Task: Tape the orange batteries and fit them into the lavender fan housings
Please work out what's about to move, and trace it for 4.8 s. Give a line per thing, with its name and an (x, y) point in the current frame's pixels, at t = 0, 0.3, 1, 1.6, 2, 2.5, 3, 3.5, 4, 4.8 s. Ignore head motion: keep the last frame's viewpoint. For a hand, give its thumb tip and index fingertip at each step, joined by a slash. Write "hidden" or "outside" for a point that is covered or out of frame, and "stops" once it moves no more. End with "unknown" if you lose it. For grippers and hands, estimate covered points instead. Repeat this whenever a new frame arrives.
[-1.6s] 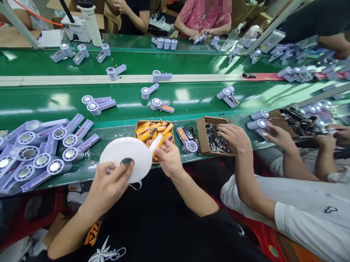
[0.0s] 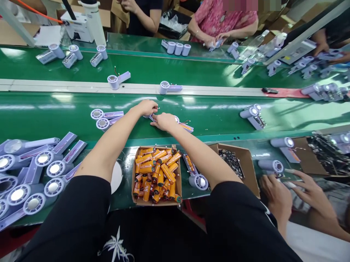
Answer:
white foam tape roll: (114, 177) (114, 177) (103, 187) (118, 185) (119, 182) (106, 178) (106, 178) (106, 178) (106, 178) (103, 181)
orange battery: hidden (158, 118) (172, 133) stops
orange battery: hidden hidden (150, 247) (153, 228) (194, 180) (175, 146) (150, 127) (153, 128) (155, 129) (159, 164)
lavender fan housing: (151, 116) (153, 116) (166, 126) stops
lavender fan housing: (106, 124) (106, 124) (106, 124) (106, 124) (106, 124) (132, 123) (140, 128) (142, 127) (149, 126) (150, 163)
left hand: (156, 111)/(155, 111) (154, 123)/(153, 117) (110, 197)/(108, 183) (114, 190)/(127, 187) (113, 193)/(121, 186) (136, 126)/(137, 123) (141, 124)/(142, 125) (145, 121)/(147, 121) (146, 117)/(151, 115) (105, 197)/(108, 185)
right hand: (151, 122)/(153, 118) (156, 131)/(154, 129) (160, 194)/(171, 185) (145, 198)/(144, 178) (187, 161)/(179, 149) (175, 139)/(179, 129) (148, 125)/(146, 120) (147, 130)/(144, 126) (151, 124)/(150, 123) (126, 233)/(127, 210)

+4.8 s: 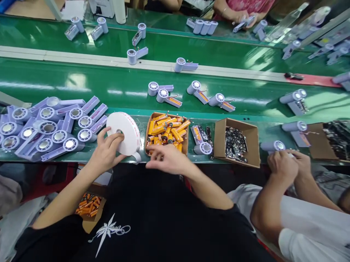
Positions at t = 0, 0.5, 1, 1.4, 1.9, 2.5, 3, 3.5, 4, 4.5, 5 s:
white foam tape roll: (123, 133) (123, 133) (127, 135) (132, 134) (135, 135) (137, 136) (140, 138) (141, 136) (121, 125) (124, 129) (124, 129)
orange battery: hidden hidden hidden hidden hidden (195, 132) (184, 137) (170, 142) (304, 112) (283, 119) (191, 85)
lavender fan housing: (159, 88) (159, 88) (159, 88) (159, 88) (159, 88) (159, 88) (159, 88) (159, 88) (159, 88) (194, 80) (178, 89)
left hand: (123, 149)/(126, 138) (120, 148)/(124, 135) (125, 150)/(129, 139) (127, 150)/(132, 138) (130, 149)/(137, 138) (130, 150)/(140, 139) (130, 151)/(145, 143) (134, 150)/(146, 140) (123, 137)/(123, 127) (181, 91)/(180, 86) unknown
right hand: (142, 165)/(142, 155) (156, 147)/(155, 140) (167, 143)/(163, 134) (176, 139)/(174, 129) (180, 135)/(179, 129) (190, 137)/(189, 128) (183, 136)/(175, 125) (164, 146)/(163, 132) (302, 111)/(317, 90) (272, 119)/(293, 128) (185, 90)/(188, 80)

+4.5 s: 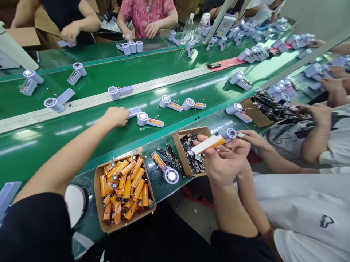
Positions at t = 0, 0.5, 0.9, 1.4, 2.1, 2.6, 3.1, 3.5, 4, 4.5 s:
white foam tape roll: (74, 205) (74, 205) (74, 205) (74, 205) (64, 214) (66, 211) (62, 209) (60, 208) (65, 223) (62, 237)
orange battery: (209, 145) (124, 126) (120, 129) (124, 130) (125, 134) (125, 134) (125, 137) (131, 131) (71, 235) (71, 235)
orange battery: hidden hidden hidden hidden hidden hidden hidden hidden (120, 185) (102, 225)
lavender fan housing: (129, 114) (119, 126) (112, 135) (116, 133) (116, 134) (116, 134) (121, 130) (130, 123) (125, 135) (125, 135)
right hand: (202, 147)/(224, 146) (123, 130)/(122, 119) (120, 132)/(116, 126) (123, 134)/(122, 128) (142, 158)/(144, 163) (108, 251)/(108, 230) (129, 133)/(128, 136) (130, 125)/(132, 121) (123, 168)/(120, 158) (103, 225)/(101, 204)

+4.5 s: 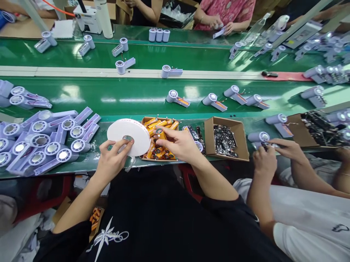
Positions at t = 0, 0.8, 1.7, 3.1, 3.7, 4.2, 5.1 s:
white foam tape roll: (129, 138) (115, 151) (115, 140) (114, 148) (125, 137) (128, 137) (133, 139)
orange battery: (160, 135) (191, 110) (174, 94) (166, 103) stops
orange battery: hidden hidden hidden hidden (160, 123) (163, 129) (170, 145)
lavender fan housing: (84, 140) (84, 140) (134, 101) (159, 100) stops
left hand: (123, 151)/(134, 140) (127, 165)/(124, 151) (132, 105)/(133, 107) (108, 164)/(115, 153) (126, 157)/(125, 143) (131, 156)/(129, 142) (126, 153)/(134, 145)
right hand: (156, 141)/(153, 132) (188, 115)/(182, 112) (172, 98)/(179, 92) (152, 137)/(152, 133) (162, 126)/(161, 120) unknown

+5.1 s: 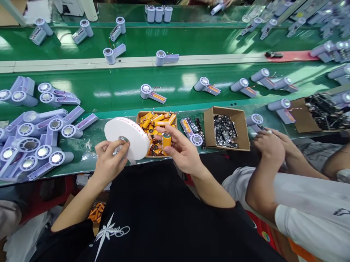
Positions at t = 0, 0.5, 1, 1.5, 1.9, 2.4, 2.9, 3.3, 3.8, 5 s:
white foam tape roll: (127, 138) (127, 138) (104, 148) (104, 149) (104, 149) (104, 149) (104, 149) (104, 149) (105, 148) (117, 144)
orange battery: (167, 143) (155, 141) (180, 121) (190, 130) (158, 90) (138, 98) (142, 104) (151, 101) (168, 97) (168, 97)
lavender fan housing: (78, 127) (78, 127) (78, 127) (90, 123) (127, 104) (132, 104) (134, 105) (136, 103) (159, 92) (159, 92)
left hand: (122, 152)/(129, 143) (123, 153)/(136, 142) (111, 162)/(107, 149) (95, 125)/(97, 123) (124, 106)/(128, 106) (132, 105)/(130, 102) (133, 101)/(136, 102) (138, 96)/(140, 96) (99, 163)/(104, 154) (118, 157)/(122, 147)
right hand: (164, 148)/(158, 126) (153, 147)/(147, 133) (183, 119)/(185, 110) (190, 129)/(200, 117) (157, 93)/(166, 82) (137, 101)/(136, 95) (145, 106)/(141, 103) (139, 106)/(139, 105) (171, 150)/(168, 150) (168, 133)/(166, 119)

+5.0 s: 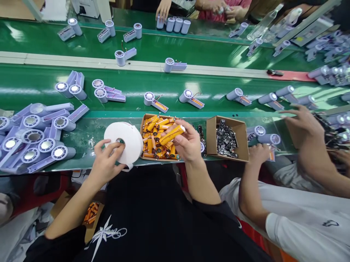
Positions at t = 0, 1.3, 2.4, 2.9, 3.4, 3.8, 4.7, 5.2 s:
white foam tape roll: (123, 143) (111, 142) (122, 132) (122, 132) (121, 132) (115, 138) (126, 132) (129, 134)
orange battery: (172, 135) (198, 116) (140, 95) (147, 98) (157, 101) stops
orange battery: hidden hidden hidden hidden hidden hidden (175, 121) (157, 129)
lavender fan housing: (108, 95) (108, 95) (127, 99) (134, 102) (151, 97) stops
left hand: (122, 156)/(127, 147) (116, 157)/(115, 146) (131, 97)/(131, 100) (136, 94)/(137, 97) (116, 147)/(120, 135) (119, 153)/(116, 143) (120, 148)/(131, 136) (124, 151)/(137, 141)
right hand: (177, 137)/(174, 123) (199, 111)/(199, 99) (137, 99)/(136, 92) (138, 107)/(136, 103) (157, 126)/(155, 127) (132, 180)/(131, 178) (166, 126)/(162, 119) (150, 132)/(152, 135)

